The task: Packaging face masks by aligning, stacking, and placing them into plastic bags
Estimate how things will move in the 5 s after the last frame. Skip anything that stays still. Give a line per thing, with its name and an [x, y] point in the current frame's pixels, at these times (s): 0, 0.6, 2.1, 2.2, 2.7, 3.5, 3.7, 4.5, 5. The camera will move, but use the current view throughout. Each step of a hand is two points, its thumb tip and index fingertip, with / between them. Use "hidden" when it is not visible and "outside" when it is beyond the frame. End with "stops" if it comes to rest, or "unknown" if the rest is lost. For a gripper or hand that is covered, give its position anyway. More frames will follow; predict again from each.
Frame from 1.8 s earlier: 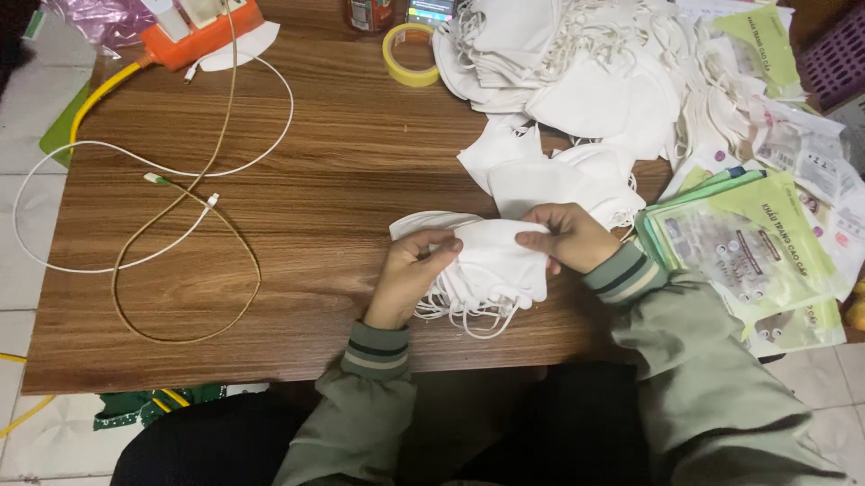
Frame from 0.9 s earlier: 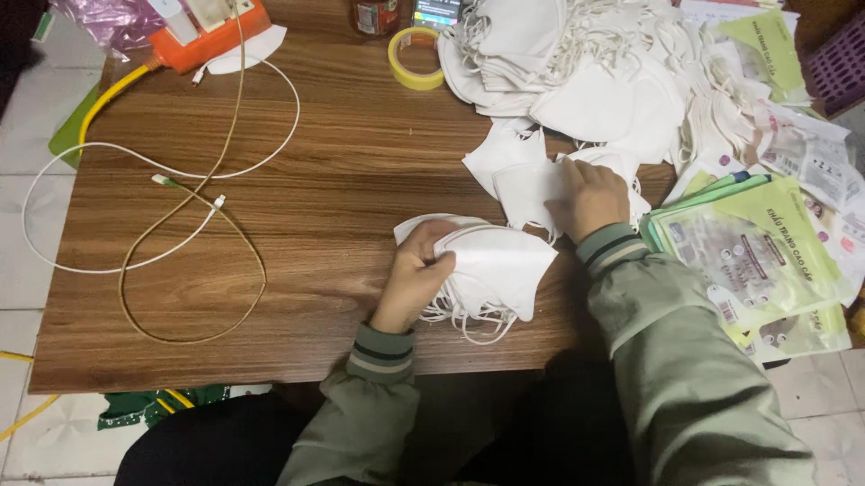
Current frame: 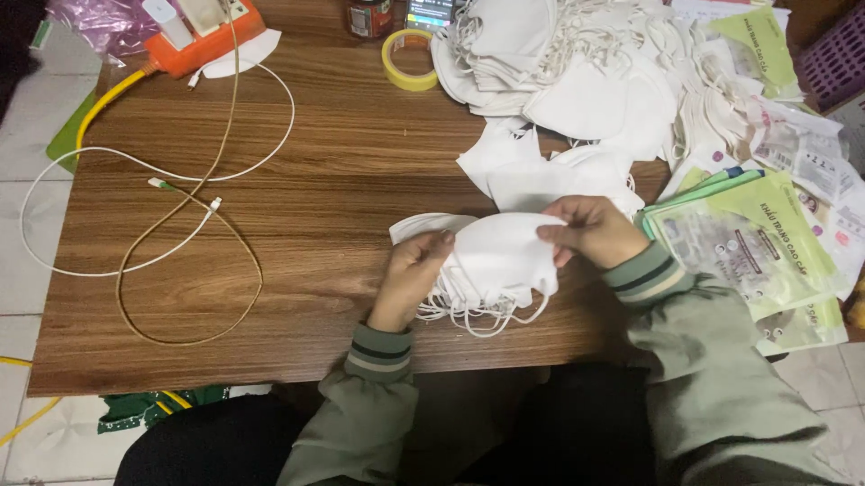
stack of white face masks: [470, 270] [471, 270] [477, 267] [476, 265] [420, 237] [457, 254] [456, 262] [448, 252] [461, 260]
white face mask: [535, 189] [530, 191] [491, 253] [492, 250] hidden hidden hidden hidden hidden
white face mask: hidden hidden hidden hidden hidden [566, 181] [566, 184] [538, 205] [478, 243]
left hand: [456, 231]/[463, 235] [456, 246]/[456, 243] [456, 242]/[456, 239] [454, 241]/[454, 237] [375, 225]/[376, 215] [417, 233]/[415, 226] [427, 240]/[424, 230] [421, 223]/[428, 210] [435, 230]/[439, 212]
right hand: [538, 233]/[538, 225] [539, 202]/[558, 155] [542, 205]/[539, 207] [553, 188]/[549, 194] [459, 246]/[475, 211] [576, 198]/[599, 139] [577, 198]/[579, 173] [558, 173]/[566, 160] [497, 215]/[498, 210]

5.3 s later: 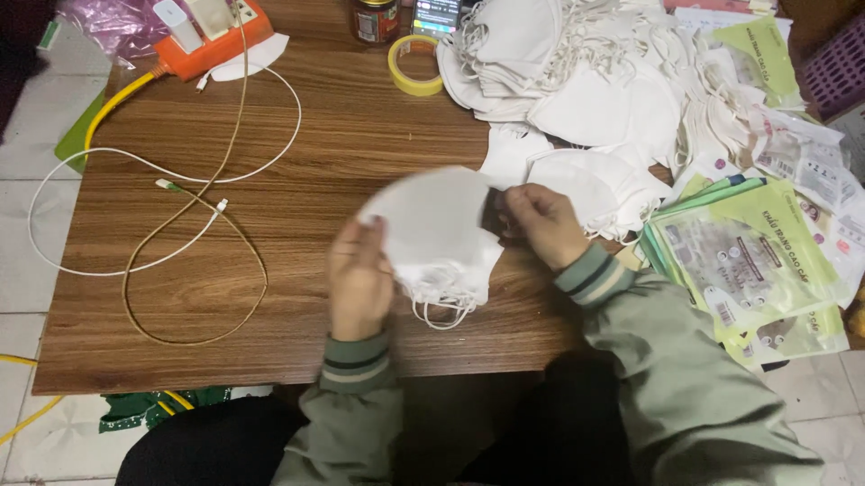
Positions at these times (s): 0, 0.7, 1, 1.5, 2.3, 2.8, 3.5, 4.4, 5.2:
stack of white face masks: [432, 236] [423, 229] [459, 255] [462, 260] [456, 258] [463, 261] [463, 262] [464, 263] [451, 266]
small bunch of white face masks: [449, 286] [526, 228] [571, 200] stops
white face mask: hidden hidden hidden [572, 192] [564, 191] [476, 253] hidden hidden hidden
white face mask: hidden hidden hidden hidden hidden hidden [567, 194] [565, 193] [500, 251]
left hand: [374, 218]/[380, 195] [367, 218]/[378, 201] [419, 232]/[425, 220] [426, 233]/[434, 225] [424, 232]/[430, 224] [426, 230]/[435, 220] [429, 233]/[433, 224] [440, 244]/[435, 226] [432, 238]/[433, 222]
right hand: [509, 191]/[500, 200] [540, 220]/[548, 183] [592, 200]/[603, 171] [599, 198]/[603, 183] [596, 177]/[599, 176] [490, 239]/[496, 228] [572, 204]/[595, 167] [582, 209]/[591, 191] [503, 239]/[507, 209]

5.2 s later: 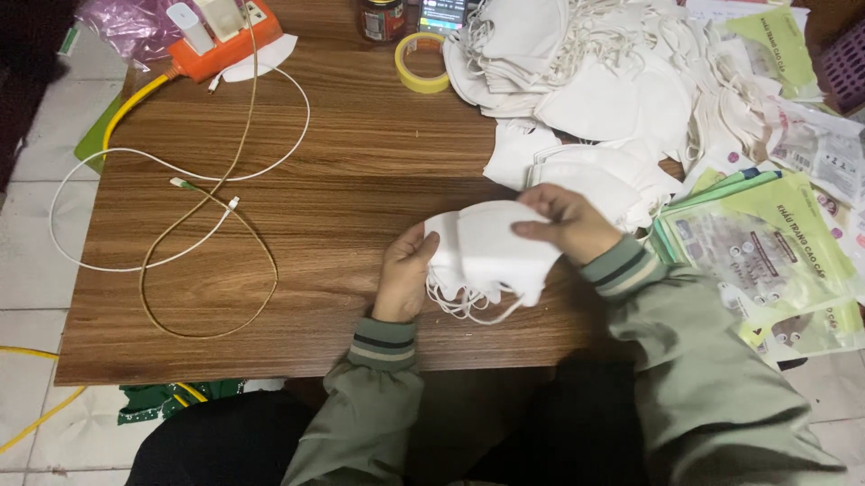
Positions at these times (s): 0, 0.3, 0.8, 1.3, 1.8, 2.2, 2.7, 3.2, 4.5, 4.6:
stack of white face masks: [457, 262] [466, 264] [473, 263] [464, 267] [457, 262] [472, 271] [472, 255] [469, 248] [468, 259] [469, 259]
white face mask: [506, 247] [485, 257] [482, 259] [469, 263] [494, 259] [484, 267] [478, 251] hidden hidden hidden
white face mask: hidden hidden hidden hidden hidden hidden [575, 189] [573, 188] [472, 252] hidden
left hand: [438, 234]/[438, 218] [436, 231]/[442, 217] [452, 238]/[449, 216] [447, 242]/[450, 226] [436, 233]/[441, 220] [450, 238]/[459, 219] [443, 239]/[450, 224] [446, 247]/[449, 221] [444, 229]/[450, 230] [444, 230]/[450, 229]
right hand: [509, 234]/[513, 204] [489, 243]/[492, 222] [480, 243]/[487, 224] [467, 261]/[466, 222] [493, 242]/[495, 229] [478, 245]/[484, 240] [581, 203]/[599, 162] [588, 203]/[592, 170] [504, 217]/[503, 199] [555, 204]/[559, 186]

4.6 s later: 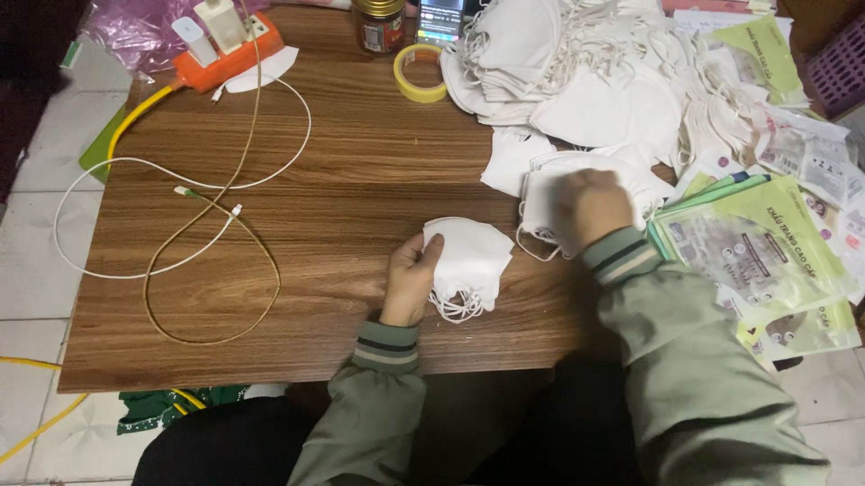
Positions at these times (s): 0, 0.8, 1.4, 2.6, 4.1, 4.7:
white face mask: [560, 197] [521, 231] [471, 261] hidden hidden hidden
white face mask: hidden hidden hidden [561, 188] [477, 256] hidden
white face mask: hidden hidden hidden hidden [562, 200] [518, 224]
right hand: [552, 209]/[555, 192] [535, 204]/[530, 198] [482, 239]/[482, 224] [597, 185]/[595, 163] [580, 208]/[578, 174] [530, 200]/[533, 198]

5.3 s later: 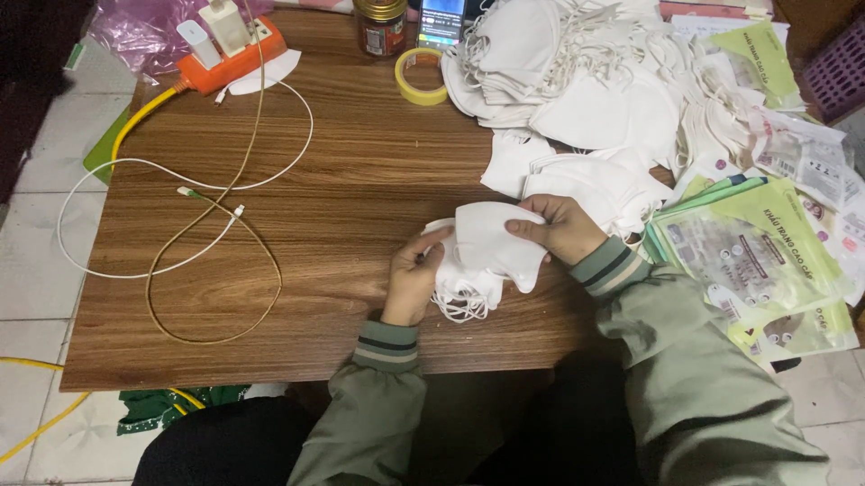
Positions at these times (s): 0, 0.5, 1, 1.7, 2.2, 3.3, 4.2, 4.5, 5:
stack of white face masks: [462, 273] [471, 268] [452, 260] [460, 259] [469, 254] [456, 251] [423, 293] [420, 292] [428, 294]
white face mask: [500, 240] [476, 260] hidden hidden hidden hidden hidden hidden hidden
left hand: [445, 247]/[450, 231] [453, 244]/[450, 229] [429, 240]/[416, 215] [404, 228]/[432, 207] [388, 212]/[408, 211] [411, 229]/[425, 204] [374, 243]/[422, 253] stops
right hand: [506, 225]/[510, 222] [478, 246]/[482, 239] [473, 286]/[457, 229] [467, 271]/[475, 246] [481, 249]/[477, 216] [466, 259]/[470, 242] [452, 292]/[441, 261] [467, 267]/[460, 240] [455, 300]/[447, 274]

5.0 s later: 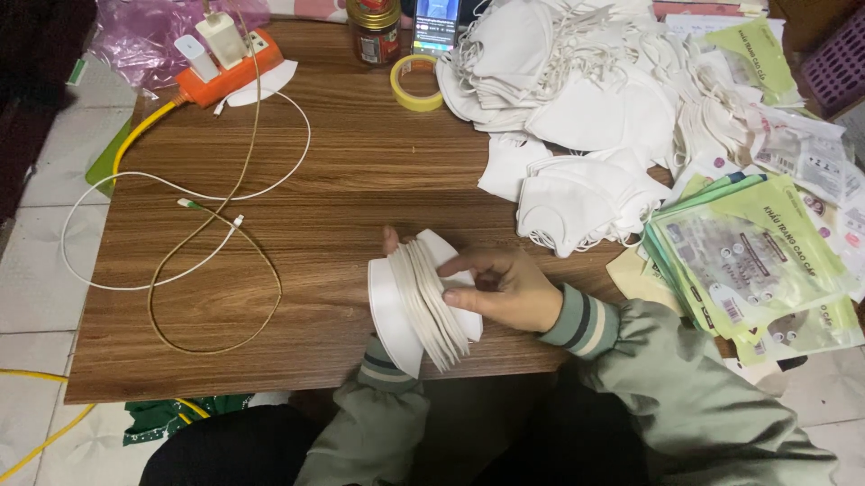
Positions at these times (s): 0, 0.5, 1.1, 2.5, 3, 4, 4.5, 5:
stack of white face masks: [423, 300] [424, 299] [423, 298] [429, 299] [431, 297] [435, 296] [437, 295] [445, 293]
left hand: [372, 254]/[417, 264] [376, 248]/[418, 260] [377, 254]/[415, 267] [391, 236]/[420, 253] [391, 235]/[418, 254] [400, 232]/[421, 253] [404, 229]/[421, 253] [419, 234]/[422, 255]
right hand: [449, 305]/[440, 280] [450, 298]/[437, 269] [453, 280]/[438, 256] [443, 306]/[432, 261] [455, 280]/[431, 260] [445, 303]/[437, 259] [446, 301]/[433, 250] [442, 302]/[451, 213]

